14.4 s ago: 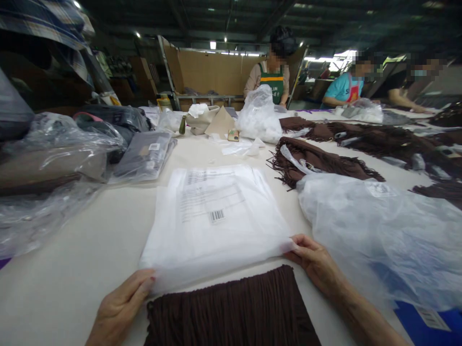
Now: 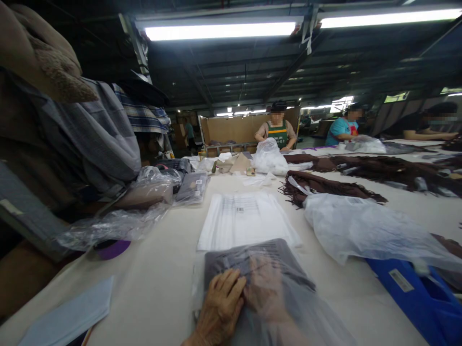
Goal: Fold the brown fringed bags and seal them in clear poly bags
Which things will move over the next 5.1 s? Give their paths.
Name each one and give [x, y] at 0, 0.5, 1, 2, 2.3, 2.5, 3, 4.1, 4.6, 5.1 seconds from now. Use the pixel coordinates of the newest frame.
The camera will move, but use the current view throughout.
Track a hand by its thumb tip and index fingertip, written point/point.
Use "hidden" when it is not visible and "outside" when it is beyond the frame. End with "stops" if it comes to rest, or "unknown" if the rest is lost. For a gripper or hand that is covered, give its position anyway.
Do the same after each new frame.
clear poly bag: [260, 293] [257, 294] [260, 309] [255, 291] [253, 293] [252, 295] [256, 284] hidden hidden [250, 288]
brown fringed bag: [256, 274] [254, 274] [253, 281] [256, 286] [254, 286] [252, 290] [259, 279] hidden hidden [250, 285]
strip of clear tape: hidden hidden hidden hidden hidden hidden hidden hidden outside [320, 284]
left hand: [237, 293]/[245, 278] [226, 296]/[239, 282] outside [184, 317]/[193, 309] [180, 320]/[188, 308] unknown
right hand: [247, 274]/[248, 256] [252, 287]/[262, 262] outside/[366, 327] [312, 290]/[313, 308] [308, 282]/[313, 301] [309, 287]/[307, 295] [307, 283]/[307, 296] outside outside [312, 285]/[319, 297]

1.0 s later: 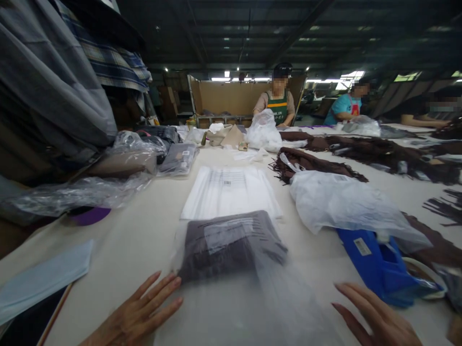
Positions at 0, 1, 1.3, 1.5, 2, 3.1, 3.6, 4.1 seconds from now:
clear poly bag: [235, 269] [233, 254] [231, 256] [230, 258] [234, 249] hidden hidden [229, 252]
strip of clear tape: hidden hidden hidden hidden hidden hidden [436, 302] [292, 249]
left hand: [152, 310]/[185, 304] [164, 274]/[174, 268] [160, 277]/[169, 267] unknown
right hand: [335, 300]/[325, 283] [284, 254]/[283, 267] [282, 248]/[284, 262] [283, 251]/[279, 258] [281, 248]/[280, 258] [414, 258]/[412, 274] [442, 309]/[425, 312] [284, 250]/[289, 260]

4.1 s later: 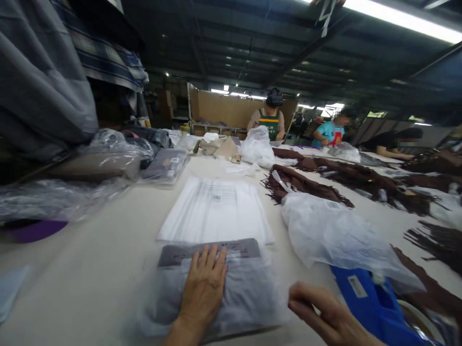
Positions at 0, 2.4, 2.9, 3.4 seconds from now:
strip of clear tape: hidden outside [330, 309] [230, 267]
right hand: [281, 297]/[286, 310] outside unknown

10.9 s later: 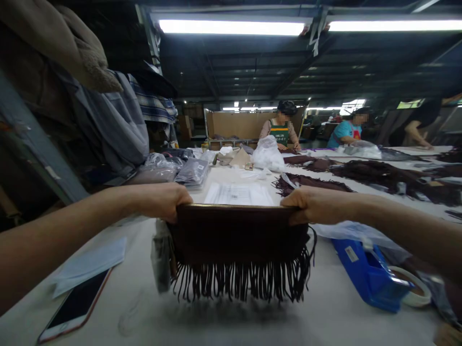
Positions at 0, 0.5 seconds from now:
brown fringed bag: [240, 240] [229, 229]
left hand: [171, 219]/[181, 225] [181, 232]/[184, 234]
right hand: [291, 223]/[294, 225] [277, 242]/[265, 239]

